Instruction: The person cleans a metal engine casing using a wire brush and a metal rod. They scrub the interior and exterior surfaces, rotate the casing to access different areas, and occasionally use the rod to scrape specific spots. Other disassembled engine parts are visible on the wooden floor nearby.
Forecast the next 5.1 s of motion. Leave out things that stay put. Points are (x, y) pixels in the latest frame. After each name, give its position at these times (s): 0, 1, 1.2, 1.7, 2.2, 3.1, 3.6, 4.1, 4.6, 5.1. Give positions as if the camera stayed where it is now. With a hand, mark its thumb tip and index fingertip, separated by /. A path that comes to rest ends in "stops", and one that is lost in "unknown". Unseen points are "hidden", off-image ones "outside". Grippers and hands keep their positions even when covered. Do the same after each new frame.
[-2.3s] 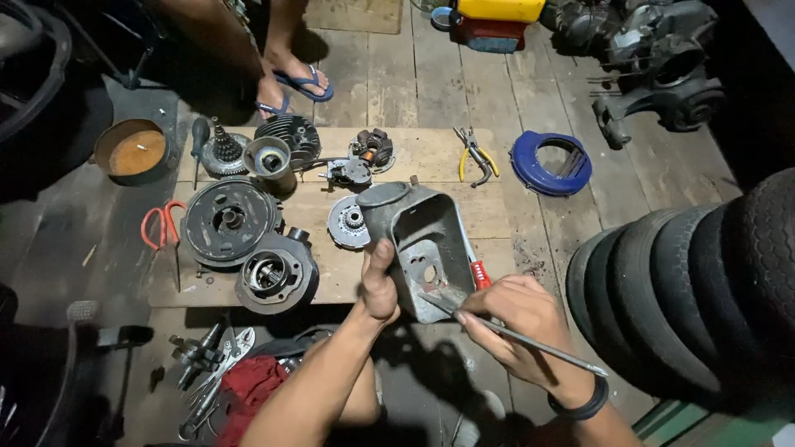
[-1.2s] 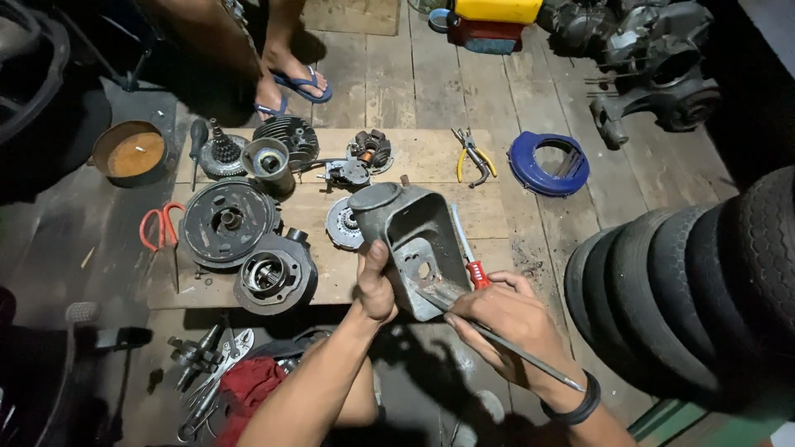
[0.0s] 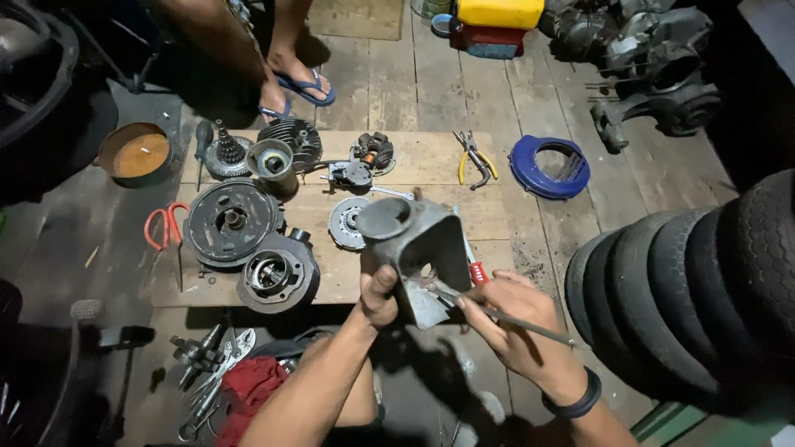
grey metal engine casing: (416, 256) (177, 363) (39, 434) outside (167, 320) (365, 237) (389, 254) (381, 265) stops
long thin metal rod: (503, 318) (416, 338) (272, 363) (145, 386) (388, 228) (568, 263) (522, 332) (511, 304) (503, 321) (509, 315)
left hand: (392, 268)/(401, 240) (135, 391)/(145, 329) outside/(6, 403) outside (100, 334)/(141, 283) (323, 228)/(354, 208) (351, 254)/(375, 226) (354, 277)/(361, 245) (342, 276)/(360, 237) (352, 277)/(360, 238)
right hand: (463, 306)/(468, 306) (350, 323)/(363, 332) (177, 375)/(223, 378) (84, 413)/(142, 411) (358, 217)/(345, 204) (527, 247)/(514, 246) (460, 313)/(465, 305) (455, 294)/(458, 297) (445, 304)/(450, 302) (452, 297)/(455, 297)

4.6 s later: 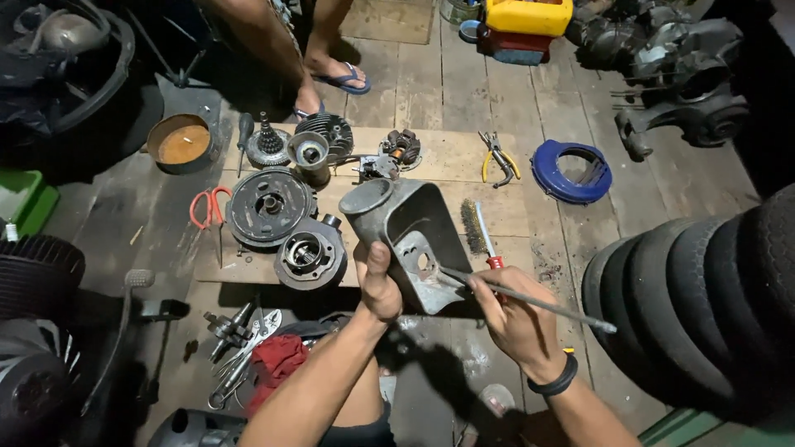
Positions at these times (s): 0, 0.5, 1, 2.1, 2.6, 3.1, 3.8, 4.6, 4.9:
grey metal engine casing: (407, 242) (413, 240) (412, 242) (415, 231) (419, 204) (419, 200) (416, 205) stops
long thin metal rod: (528, 299) (535, 294) (536, 282) (537, 293) (506, 261) (501, 261) (491, 266) (484, 275) (479, 276)
left hand: (378, 248)/(394, 216) (387, 250)/(394, 217) (384, 239)/(389, 221) (372, 210)/(399, 193) (383, 177)/(397, 172) (396, 180)/(401, 191) (406, 186)/(404, 174) stops
right hand: (473, 281)/(477, 280) (480, 275)/(483, 275) (485, 267)/(481, 275) (480, 273)/(474, 275) (469, 247)/(472, 242) (471, 242)/(469, 241) (462, 250)/(464, 250) (453, 255)/(449, 256) (446, 260)/(445, 260)

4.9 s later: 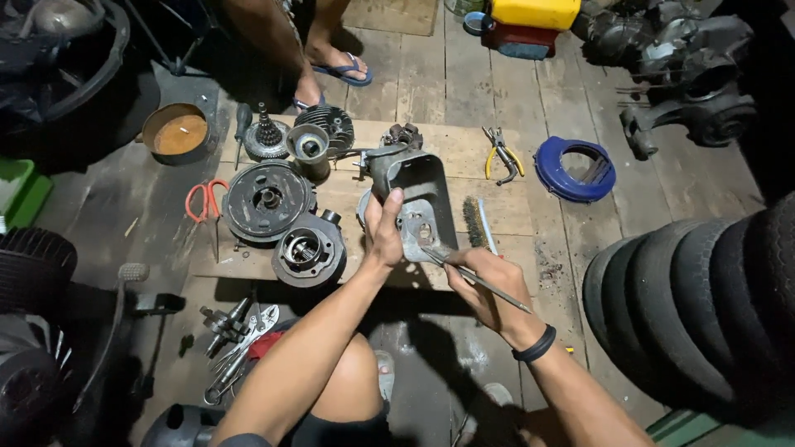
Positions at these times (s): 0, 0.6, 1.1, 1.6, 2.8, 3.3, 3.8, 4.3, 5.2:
long thin metal rod: (481, 282) (488, 284) (491, 264) (498, 264) (506, 263) (512, 263) stops
left hand: (408, 191)/(409, 176) (405, 193)/(407, 176) (401, 195)/(398, 175) (399, 194)/(396, 174) (395, 197)/(385, 174) (400, 195)/(388, 173) (396, 199)/(384, 177) (393, 195)/(380, 175) (395, 204)/(383, 184)
right hand: (447, 265)/(446, 264) (457, 260)/(456, 260) (463, 251)/(463, 257) (467, 252)/(466, 254) (467, 247)/(467, 253) (472, 250)/(472, 256) (470, 248)/(469, 255) (485, 247)/(485, 255) (473, 248)/(472, 255)

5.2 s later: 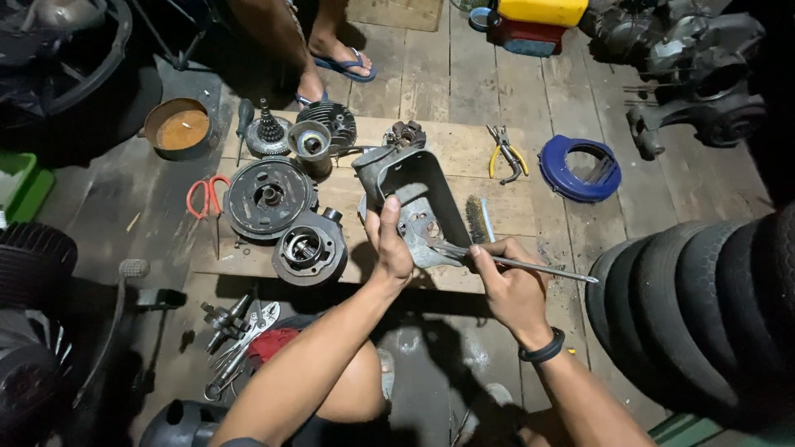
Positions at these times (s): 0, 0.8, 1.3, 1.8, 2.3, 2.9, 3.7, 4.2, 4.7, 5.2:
grey metal engine casing: (414, 205) (424, 210) (454, 244) (458, 300) (461, 344) (468, 348) (458, 210) (489, 206) stops
long thin metal rod: (519, 264) (513, 235) (558, 226) (549, 240) (526, 251) (530, 252) (527, 263) (532, 256) stops
left hand: (398, 204)/(385, 183) (379, 194)/(399, 196) (441, 279)/(432, 287) (479, 286)/(476, 276) (500, 311)/(504, 300) (511, 310)/(491, 309) (475, 240)/(439, 191) (460, 238)/(442, 202) (482, 265)/(450, 197) (475, 259)/(453, 197)
right hand: (476, 249)/(475, 256) (485, 249)/(488, 233) (540, 241)/(519, 237) (535, 257)/(508, 262) (522, 271)/(492, 275) (531, 269)/(495, 274) (519, 239)/(502, 237) (534, 237)/(521, 219) (531, 237)/(515, 220) (521, 242)/(515, 230)

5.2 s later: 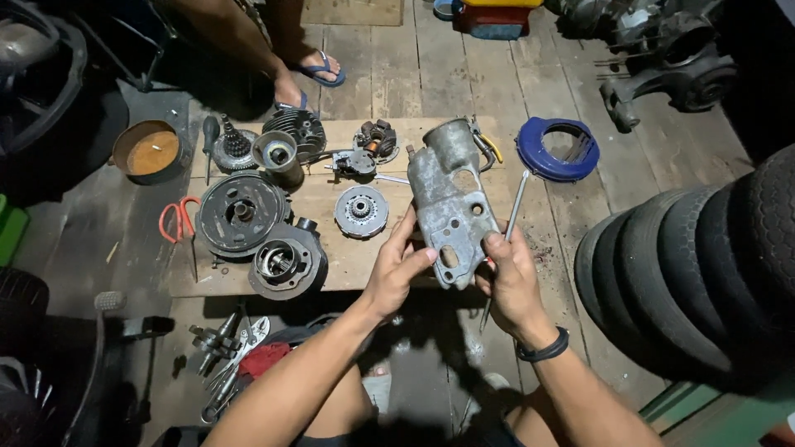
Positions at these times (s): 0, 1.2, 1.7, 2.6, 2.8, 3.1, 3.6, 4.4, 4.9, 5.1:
left hand: (444, 256)/(419, 196) (452, 277)/(423, 207) (432, 264)/(429, 226) (426, 263)/(417, 222) (427, 264)/(416, 225) (433, 271)/(421, 223) (426, 263)/(424, 222) (427, 267)/(419, 222) (436, 265)/(426, 221) (439, 266)/(423, 218)
right hand: (489, 235)/(485, 222) (484, 242)/(487, 227) (454, 255)/(488, 239) (455, 253)/(488, 245) (450, 256)/(483, 244) (459, 253)/(492, 241) (464, 252)/(495, 241) (452, 261)/(489, 244) (488, 237)/(494, 233) (498, 237)/(493, 229)

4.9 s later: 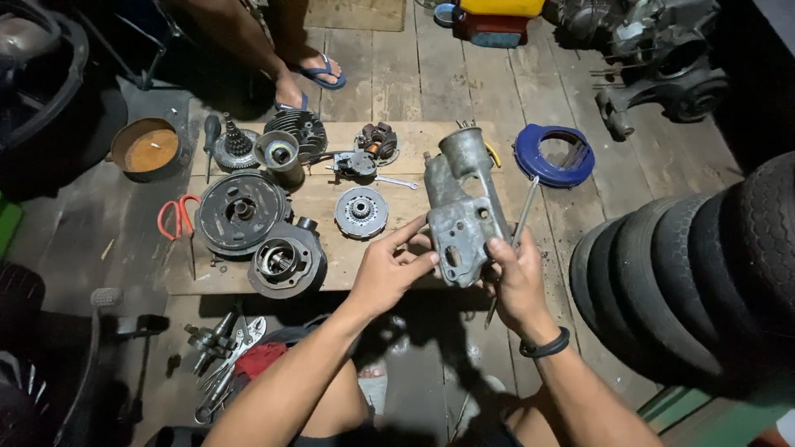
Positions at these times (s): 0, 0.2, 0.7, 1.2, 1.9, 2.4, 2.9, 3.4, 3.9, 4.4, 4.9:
long thin metal rod: (512, 251) (513, 250) (511, 251) (511, 251) (511, 250) (510, 250) (504, 249) (494, 250) (493, 253) (500, 254) (499, 266)
left hand: (438, 262)/(428, 219) (440, 263)/(426, 216) (446, 256)/(420, 208) (453, 270)/(424, 210) (453, 269)/(424, 211) (446, 256)/(427, 211) (451, 259)/(422, 203) (442, 255)/(409, 204) (447, 259)/(410, 207) (453, 270)/(414, 210) (449, 263)/(412, 205)
right hand: (490, 235)/(495, 232) (500, 236)/(494, 228) (497, 244)/(493, 230) (501, 241)/(493, 229) (502, 243)/(494, 227) (504, 241)/(492, 220) (491, 250)/(489, 216) (487, 243)/(478, 213) (476, 254)/(478, 224) (471, 253)/(477, 233) (471, 263)/(477, 234)

